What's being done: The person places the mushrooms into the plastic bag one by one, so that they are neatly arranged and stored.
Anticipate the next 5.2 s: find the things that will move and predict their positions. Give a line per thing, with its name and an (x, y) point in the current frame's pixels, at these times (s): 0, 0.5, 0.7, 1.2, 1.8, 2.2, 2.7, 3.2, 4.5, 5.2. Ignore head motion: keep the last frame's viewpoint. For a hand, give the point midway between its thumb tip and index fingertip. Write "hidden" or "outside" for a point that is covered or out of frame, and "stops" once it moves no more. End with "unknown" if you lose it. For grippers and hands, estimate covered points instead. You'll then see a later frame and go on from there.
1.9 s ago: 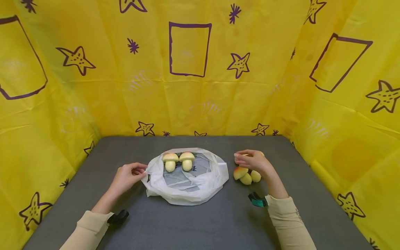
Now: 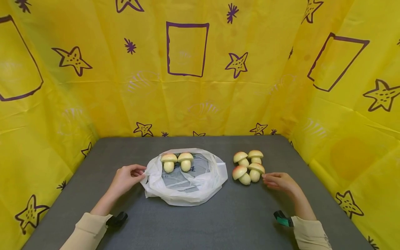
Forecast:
yellow toy mushroom: (256, 172) (256, 172) (256, 172) (255, 173) (255, 172) (256, 173) (261, 171) (262, 169) (257, 166) (247, 164)
right hand: (263, 179) (260, 180) (259, 179) (258, 176) (257, 176) (258, 176) (262, 176) (262, 174) (256, 170) (247, 169)

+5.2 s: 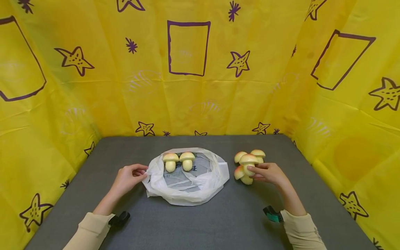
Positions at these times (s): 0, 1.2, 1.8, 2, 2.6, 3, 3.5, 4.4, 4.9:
yellow toy mushroom: (249, 165) (233, 162) (225, 160) (222, 159) (213, 157) (209, 156) (205, 154) (202, 155) (203, 157)
right hand: (249, 169) (233, 167) (224, 165) (222, 164) (212, 162) (208, 160) (203, 158) (200, 159) (201, 161)

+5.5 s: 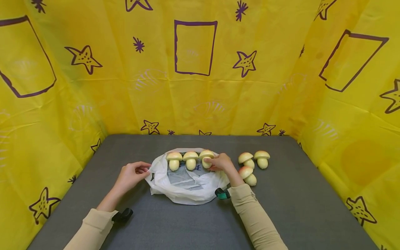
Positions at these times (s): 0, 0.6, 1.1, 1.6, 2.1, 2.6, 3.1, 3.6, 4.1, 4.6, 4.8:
right hand: (205, 162) (204, 164) (206, 165) (206, 166) (207, 164) (216, 161) (226, 157) (236, 156) (244, 160) (250, 163) (251, 165)

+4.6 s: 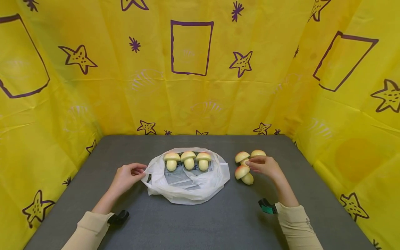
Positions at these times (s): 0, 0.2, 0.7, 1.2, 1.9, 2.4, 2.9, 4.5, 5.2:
yellow toy mushroom: (244, 175) (244, 175) (244, 175) (244, 175) (244, 175) (242, 176) (242, 177) (239, 172) (233, 169)
right hand: (247, 162) (248, 164) (249, 170) (249, 175) (246, 177) (243, 180) (241, 181) (240, 178) (233, 175)

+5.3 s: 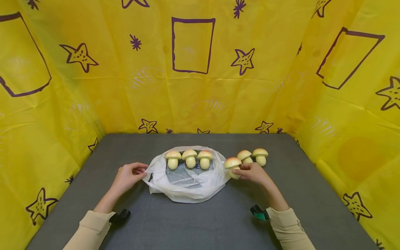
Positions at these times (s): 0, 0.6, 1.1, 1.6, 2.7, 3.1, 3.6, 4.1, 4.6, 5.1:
yellow toy mushroom: (234, 168) (228, 165) (221, 166) (211, 165) (196, 164) (192, 164) (185, 164) (178, 168) (176, 170) (175, 174)
right hand: (234, 174) (227, 171) (221, 173) (212, 172) (199, 169) (191, 169) (183, 170) (178, 173) (177, 174) (176, 179)

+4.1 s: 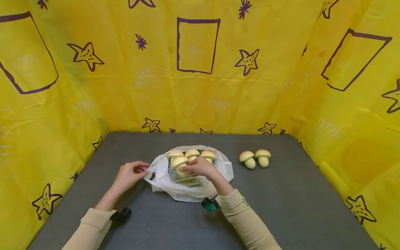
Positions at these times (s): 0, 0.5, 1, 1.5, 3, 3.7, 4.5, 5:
yellow toy mushroom: (181, 167) (178, 169) (178, 173) stops
right hand: (181, 172) (180, 173) (178, 178) (178, 182) (176, 185) (182, 177) (208, 160) (225, 158)

